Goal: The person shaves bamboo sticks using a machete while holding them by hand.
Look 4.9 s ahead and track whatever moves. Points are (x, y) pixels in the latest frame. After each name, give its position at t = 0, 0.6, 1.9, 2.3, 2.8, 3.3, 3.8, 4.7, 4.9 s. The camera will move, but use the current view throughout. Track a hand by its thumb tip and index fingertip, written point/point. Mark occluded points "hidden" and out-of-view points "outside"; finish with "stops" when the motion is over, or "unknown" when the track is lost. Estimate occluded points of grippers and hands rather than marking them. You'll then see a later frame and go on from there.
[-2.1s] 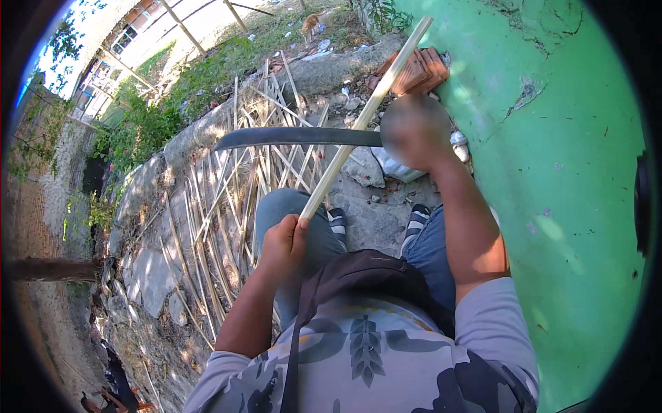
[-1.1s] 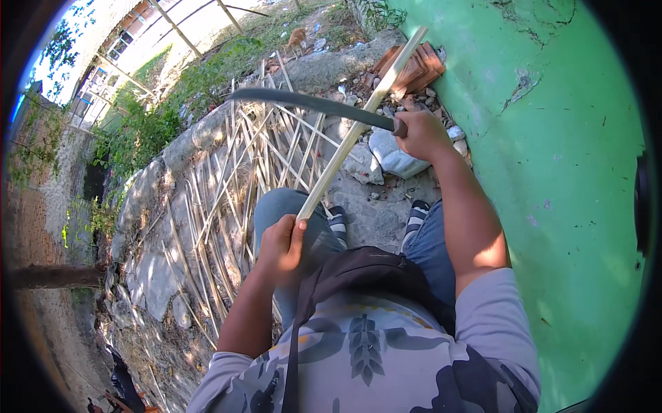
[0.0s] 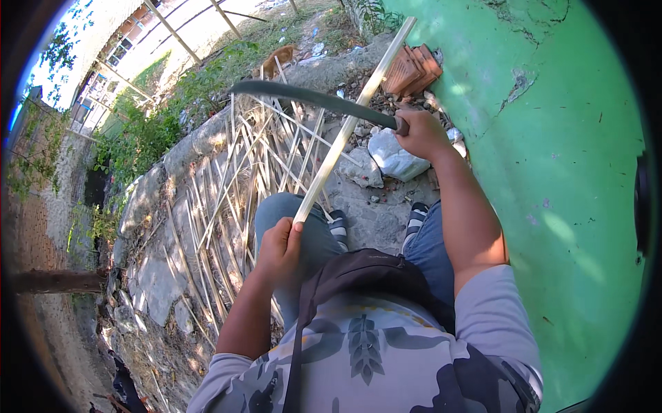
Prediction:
machete: (331, 102) (366, 54) (338, 71) (305, 142) (300, 146) (302, 135) (307, 117) (290, 148) (295, 159)
long bamboo strip: (346, 129) (353, 128) (323, 151) (282, 163) (295, 164) (327, 145) (324, 149) (322, 148) (327, 153)
left hand: (297, 223)/(297, 232) (299, 228)/(296, 236) (269, 271)/(268, 278) (268, 231)/(282, 227) (267, 212)/(282, 233) (293, 217)/(294, 231) (310, 237)/(297, 229) stops
right hand: (391, 130)/(399, 127) (406, 122)/(409, 118) (394, 128)/(400, 123) (376, 150)/(379, 145) (377, 151)/(379, 146) (367, 161)/(367, 157) (364, 157)/(365, 153) (356, 172)/(356, 168) (363, 172)/(364, 168)

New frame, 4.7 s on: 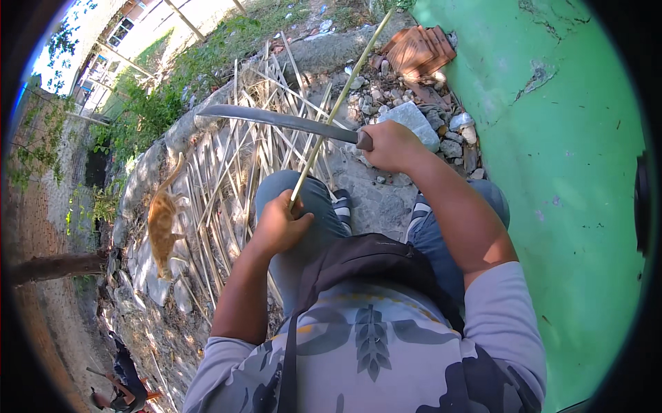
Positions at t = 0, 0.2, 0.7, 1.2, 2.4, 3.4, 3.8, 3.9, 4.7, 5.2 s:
machete: (295, 123) (299, 134) (308, 117) (301, 119) (286, 161) (293, 149) (315, 112) (303, 142) (324, 97) (301, 112)
right hand: (365, 151)/(365, 146) (372, 151)/(373, 147) (372, 152)/(372, 148) (370, 151)/(371, 144) (362, 165)/(360, 158) (376, 153)/(373, 146) (382, 143)/(382, 137) (382, 151)/(379, 145) (389, 136)/(387, 129) (367, 148)/(372, 143)

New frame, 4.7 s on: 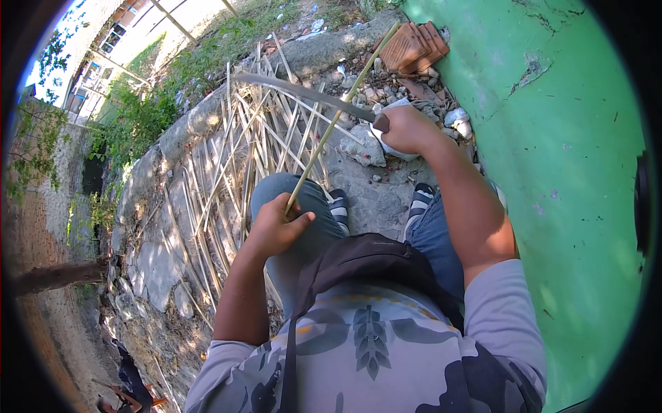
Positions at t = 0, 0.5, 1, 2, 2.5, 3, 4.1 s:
machete: (319, 97) (296, 112) (284, 143) (327, 90) (325, 81) (328, 69) (394, 37)
long bamboo strip: (331, 126) (326, 125) (325, 129) (339, 128) (339, 124) (344, 120) (331, 140)
left hand: (314, 217)/(294, 214) (313, 222)/(293, 212) (311, 223)/(293, 213) (318, 224)/(296, 214) (314, 223)/(294, 214) (311, 224)/(291, 224) (294, 253)/(281, 254)
right hand: (385, 134)/(383, 128) (364, 147)/(369, 142) (362, 150)/(365, 146) (386, 131)/(387, 126) (386, 116)/(392, 117) (393, 110)/(398, 109) (385, 107)/(377, 99)

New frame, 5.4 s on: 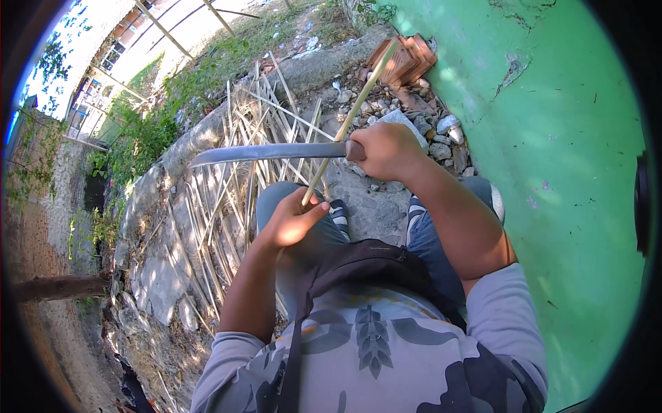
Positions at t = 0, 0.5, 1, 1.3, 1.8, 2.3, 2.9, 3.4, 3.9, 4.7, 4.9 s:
machete: (290, 151) (298, 149) (291, 151) (291, 150) (289, 148) (280, 160) (292, 129) (294, 129) (297, 130) (305, 114) (302, 116)
long bamboo strip: (337, 139) (335, 150) (326, 148) (323, 153) (316, 154) (313, 157) (322, 152) (322, 151) (320, 153) (319, 151) (313, 153)
left hand: (328, 204)/(315, 206) (330, 206)/(315, 208) (332, 208)/(315, 202) (332, 209)/(313, 202) (327, 209)/(311, 201) (326, 209)/(310, 201) (329, 210)/(314, 200) (325, 210)/(312, 201) (319, 213)/(313, 202) stops
right hand: (358, 154)/(364, 150) (371, 152)/(371, 147) (362, 163)/(362, 160) (360, 161)/(361, 157) (360, 163)/(358, 159) (353, 166)/(351, 161) (357, 155)/(358, 151) (363, 150)/(365, 146) (361, 148)/(363, 144) (367, 140)/(370, 139) (366, 140)/(369, 139)

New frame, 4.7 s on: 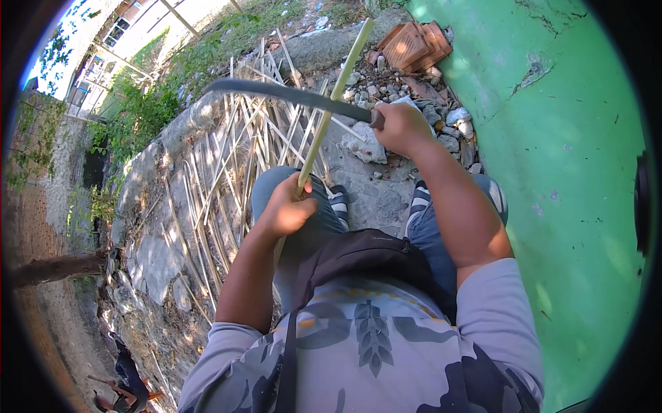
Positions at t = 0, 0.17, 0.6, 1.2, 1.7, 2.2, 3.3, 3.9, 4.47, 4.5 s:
machete: (305, 98) (301, 100) (306, 97) (289, 122) (317, 81) (290, 126) (302, 112) (314, 85) (298, 117) (296, 129)
long bamboo strip: (318, 138) (312, 140) (313, 139) (312, 140) (315, 136) (284, 154) (300, 139) stops
left hand: (313, 204)/(308, 192) (313, 203)/(306, 190) (312, 204)/(306, 192) (312, 206)/(303, 194) (312, 206)/(303, 194) (297, 202)/(286, 189) (295, 215)/(289, 201) stops
right hand: (369, 129)/(373, 128) (368, 129)/(371, 127) (372, 126)/(377, 123) (362, 135)/(367, 132) (381, 122)/(388, 110) (363, 149)/(377, 133) (369, 124)/(385, 113) (374, 117)/(393, 113) (365, 129)/(384, 120) (364, 134)/(382, 124)

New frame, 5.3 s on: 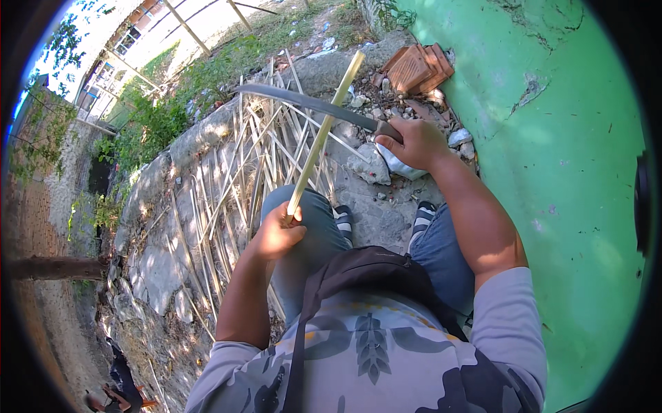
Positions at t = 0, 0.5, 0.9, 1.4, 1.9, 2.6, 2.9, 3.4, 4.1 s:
machete: (326, 107) (327, 114) (344, 91) (335, 102) (322, 110) (370, 75) (335, 116) (356, 90) (359, 86)
long bamboo strip: (312, 157) (315, 157) (321, 153) (327, 153) (315, 154) (327, 158) (322, 156) stops
left hand: (304, 231)/(299, 218) (306, 233)/(301, 219) (309, 231)/(303, 219) (320, 228)/(302, 220) (318, 223)/(297, 220) (320, 231)/(300, 223) (318, 230)/(299, 223) (318, 234)/(300, 224) (316, 228)/(298, 220)
right hand: (377, 140)/(396, 135) (383, 140)/(402, 134) (390, 127)/(403, 126) (387, 133)/(401, 135) (378, 143)/(399, 139) (400, 118)/(416, 120) (394, 136)/(410, 129) (404, 122)/(419, 123) (397, 124)/(414, 125)

